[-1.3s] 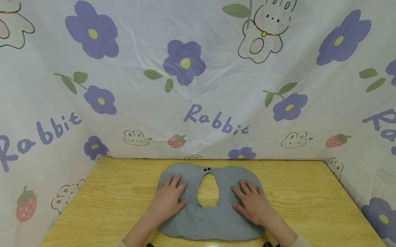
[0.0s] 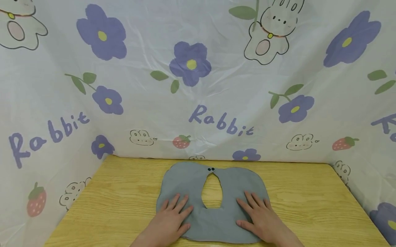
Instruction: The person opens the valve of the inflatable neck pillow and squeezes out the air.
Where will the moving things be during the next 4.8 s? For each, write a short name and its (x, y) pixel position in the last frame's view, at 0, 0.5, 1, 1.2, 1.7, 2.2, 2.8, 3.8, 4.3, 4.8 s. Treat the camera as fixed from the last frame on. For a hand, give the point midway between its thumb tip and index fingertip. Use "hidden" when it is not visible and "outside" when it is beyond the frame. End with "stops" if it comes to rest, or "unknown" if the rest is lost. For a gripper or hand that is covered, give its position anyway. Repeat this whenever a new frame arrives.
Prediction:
left hand: (188, 215) (187, 216) (196, 220) (203, 227) (205, 238) (207, 239) (206, 239) (152, 175) (158, 193) (160, 196)
right hand: (230, 207) (230, 207) (221, 213) (212, 226) (208, 238) (209, 238) (209, 237) (261, 189) (260, 195) (263, 195)

